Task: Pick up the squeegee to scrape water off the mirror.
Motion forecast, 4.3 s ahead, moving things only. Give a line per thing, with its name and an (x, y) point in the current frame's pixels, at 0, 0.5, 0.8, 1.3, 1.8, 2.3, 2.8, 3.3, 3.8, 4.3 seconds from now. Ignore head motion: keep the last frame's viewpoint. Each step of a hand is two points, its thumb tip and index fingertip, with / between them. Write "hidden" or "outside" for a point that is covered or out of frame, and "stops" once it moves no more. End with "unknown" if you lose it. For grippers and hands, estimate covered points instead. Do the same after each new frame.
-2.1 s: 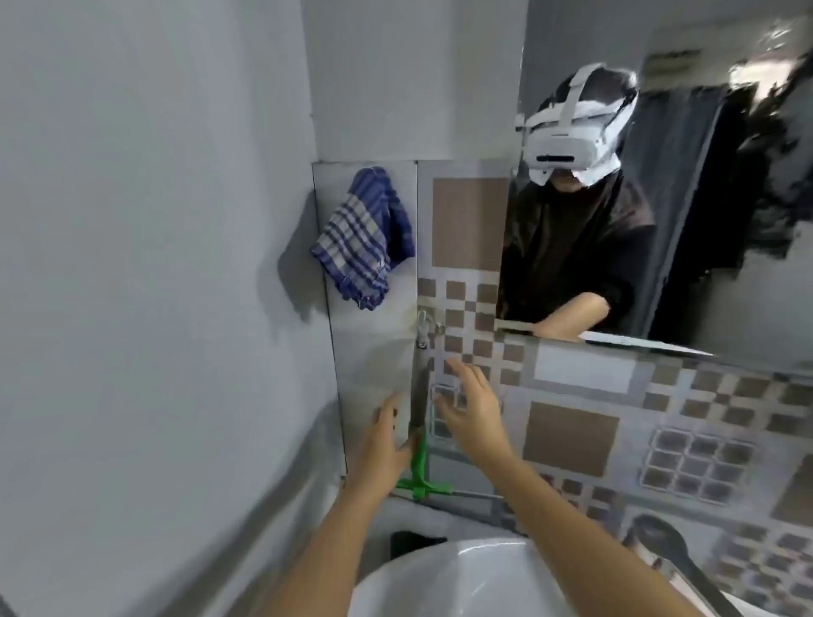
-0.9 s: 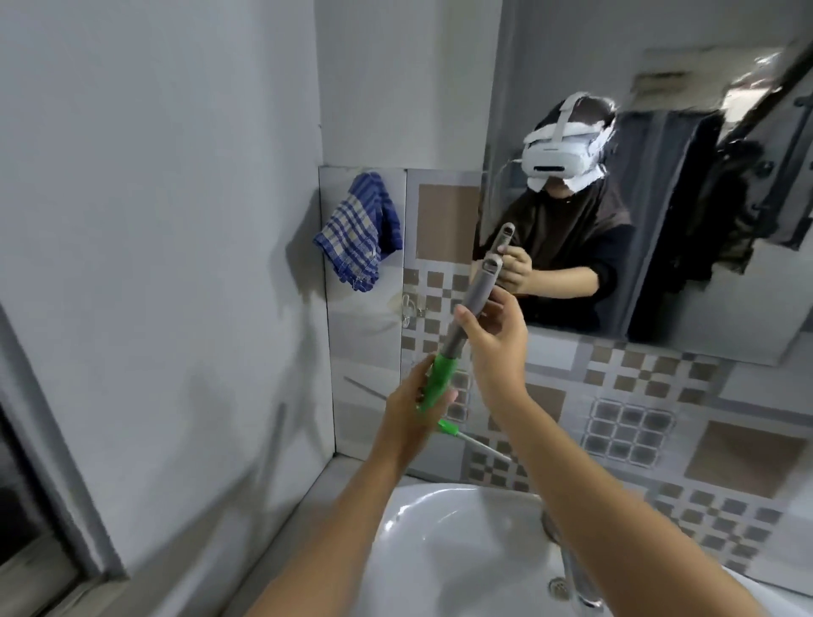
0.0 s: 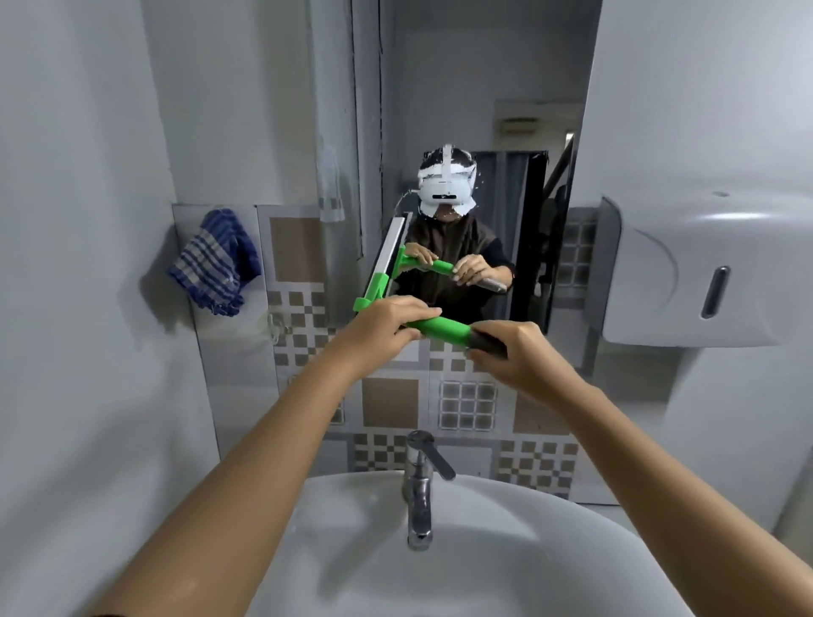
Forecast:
green and grey squeegee: (432, 327) (431, 107) (416, 29) outside outside outside outside outside outside (561, 27)
left hand: (418, 328)/(438, 297) (400, 109)/(398, 73) (327, 147)/(312, 123) (378, 213)/(338, 165) stops
right hand: (468, 351)/(465, 336) (468, 129)/(466, 97) (456, 56)/(448, 17) (404, 2)/outside outside outside outside outside (575, 14)/outside (589, 58)/(592, 24)

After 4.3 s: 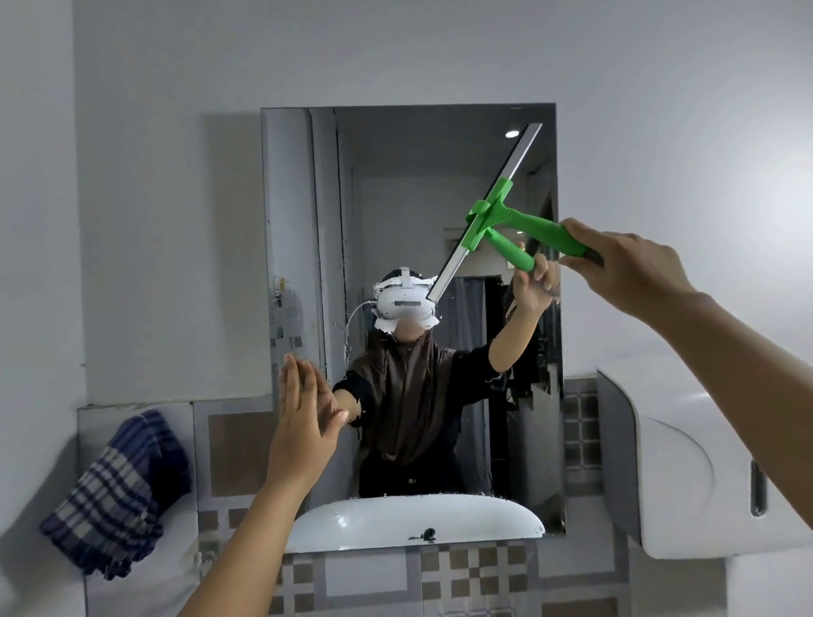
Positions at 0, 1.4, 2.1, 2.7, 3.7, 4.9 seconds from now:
green and grey squeegee: (536, 229) (419, 270) (347, 271) (369, 296) (456, 316) (453, 393)
left hand: (345, 409)/(302, 356) (344, 409)/(297, 359) (336, 414)/(302, 365) (353, 424)/(301, 376) (353, 428)/(306, 373) (349, 439)/(305, 385)
right hand: (566, 251)/(561, 221) (399, 297)/(437, 282) (342, 301)/(375, 275) (387, 323)/(399, 284) (480, 346)/(484, 303) (432, 420)/(460, 400)

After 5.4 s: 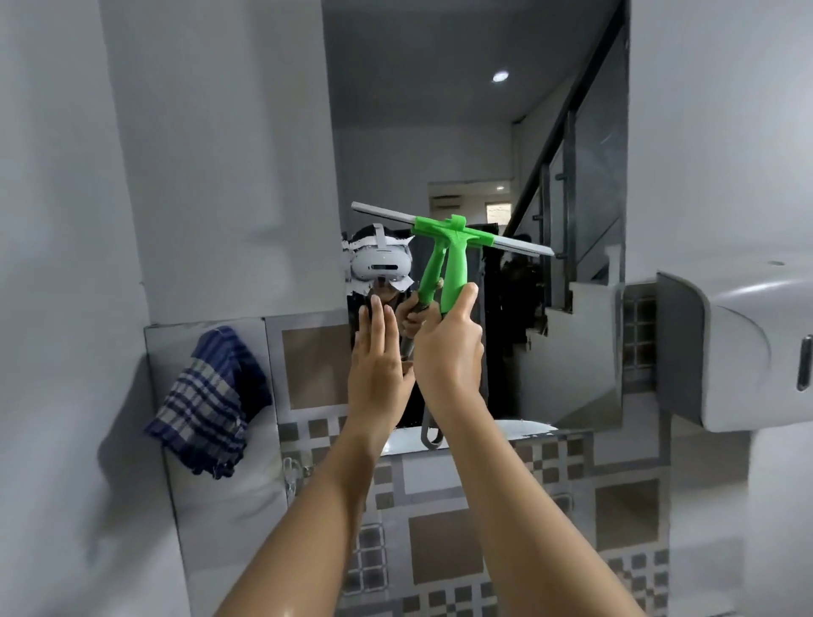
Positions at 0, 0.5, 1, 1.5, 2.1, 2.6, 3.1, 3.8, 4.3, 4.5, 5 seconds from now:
green and grey squeegee: (456, 271) (448, 278) (462, 278) (490, 272) (519, 266) (600, 313) (575, 361) (462, 342) (478, 335) (479, 332) (484, 335)
left hand: (405, 357)/(385, 307) (420, 380)/(380, 329) (422, 383)/(380, 329) (421, 381)/(386, 333) (421, 381)/(386, 331) (422, 381)/(385, 331) (426, 414)/(384, 364) (375, 392)/(353, 354) (354, 316)/(347, 269) stops
right hand: (435, 300)/(468, 280) (449, 317)/(471, 283) (481, 311)/(490, 266) (518, 300)/(507, 255) (553, 295)/(537, 253) (634, 350)/(627, 294) (565, 396)/(593, 354) (442, 377)/(480, 341) (478, 382)/(504, 336) (484, 380)/(508, 333) (493, 381)/(512, 329)

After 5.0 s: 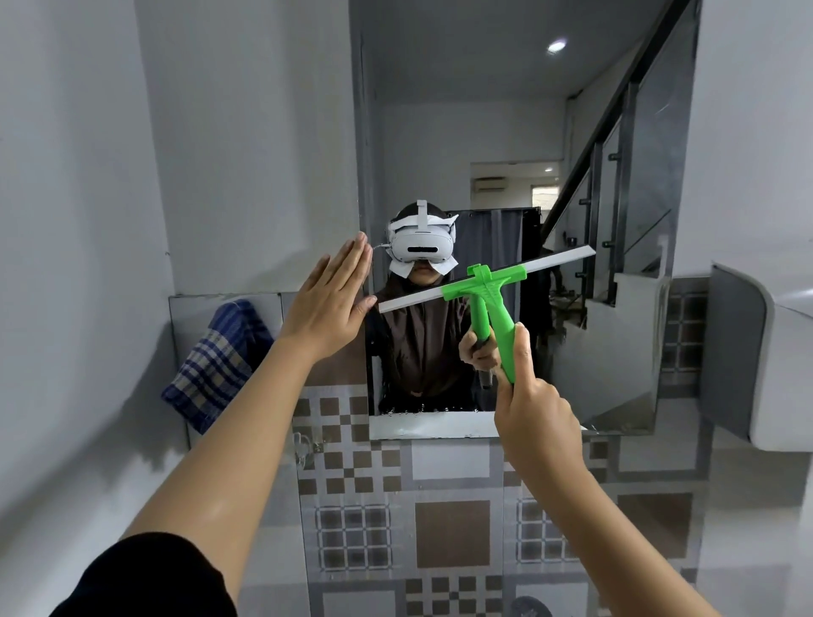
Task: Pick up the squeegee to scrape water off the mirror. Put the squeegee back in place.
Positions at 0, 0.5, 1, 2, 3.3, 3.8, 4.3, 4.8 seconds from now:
green and grey squeegee: (502, 324) (511, 356) (579, 413) (510, 433) (560, 459) (449, 449) (315, 476) (281, 555)
left hand: (371, 296)/(365, 245) (389, 284)/(377, 229) (400, 279)/(380, 224) (421, 307)/(387, 261) (542, 433)/(535, 391) (429, 489)/(427, 433) (294, 534)/(291, 491) outside/(251, 564)
right hand: (508, 373)/(532, 319) (536, 414)/(541, 351) (583, 472)/(620, 420) (554, 514)/(541, 433) (595, 522)/(586, 451) (501, 482)/(478, 421) (299, 452)/(371, 384) (271, 540)/(311, 466)

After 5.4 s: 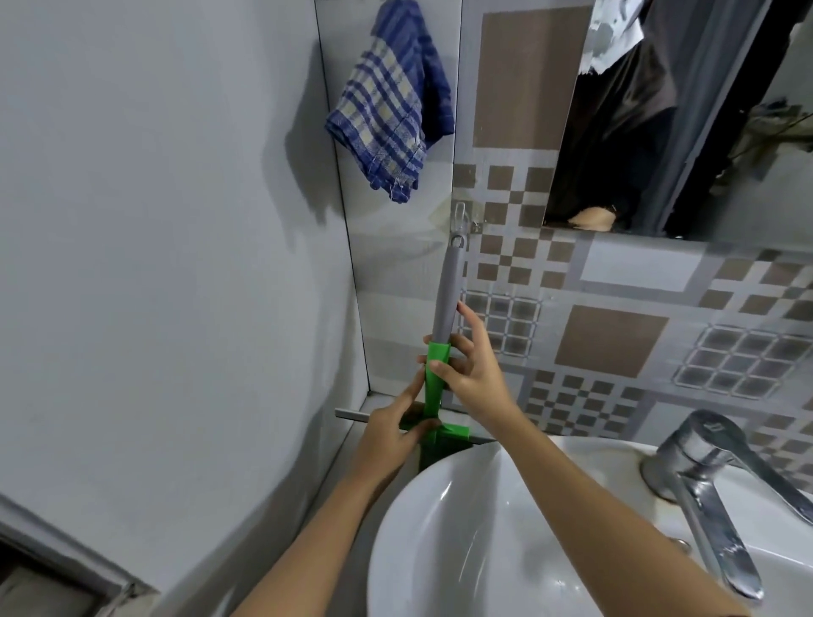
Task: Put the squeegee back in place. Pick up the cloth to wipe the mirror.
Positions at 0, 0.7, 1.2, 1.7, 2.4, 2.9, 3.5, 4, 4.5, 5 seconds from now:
green and grey squeegee: (436, 375) (439, 370) (448, 349) stops
blue plaid cloth: (391, 102) (391, 102) (391, 102) (392, 127) (484, 114) (690, 247) outside outside outside outside
left hand: (436, 417)/(423, 365) (436, 400)/(429, 357) (317, 79)/(314, 51) (366, 67)/(380, 31) (451, 4)/outside (773, 70)/outside outside outside outside outside
right hand: (434, 365)/(455, 303) (435, 356)/(456, 298) (465, 109)/(470, 71) (392, 31)/(402, 26) outside outside outside outside unknown

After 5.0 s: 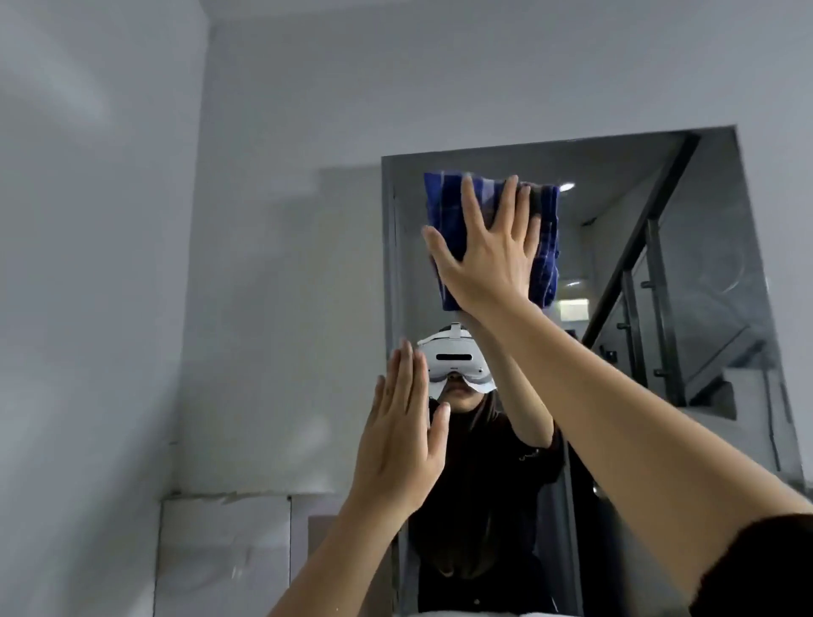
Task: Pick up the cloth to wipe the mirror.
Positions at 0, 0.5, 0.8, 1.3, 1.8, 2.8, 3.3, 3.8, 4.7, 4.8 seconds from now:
blue plaid cloth: (492, 239) (568, 189) (685, 241) (447, 314) (705, 382) (724, 480) (508, 487) (738, 569) outside outside
left hand: (441, 403)/(415, 348) (445, 411)/(416, 352) (449, 410)/(418, 354) (480, 497)/(438, 428) (485, 510)/(441, 440) (477, 593)/(436, 515) (434, 375)/(443, 329) (456, 395)/(447, 343) (458, 436)/(452, 388) (456, 436)/(451, 388)
right hand: (432, 227)/(474, 174) (508, 189)/(527, 136) (630, 213)/(688, 178) (407, 350)/(396, 305) (648, 348)/(690, 312) (667, 445)/(702, 405) (451, 468)/(480, 418) (675, 538)/(694, 490) (692, 612)/(697, 553) outside/(745, 584)

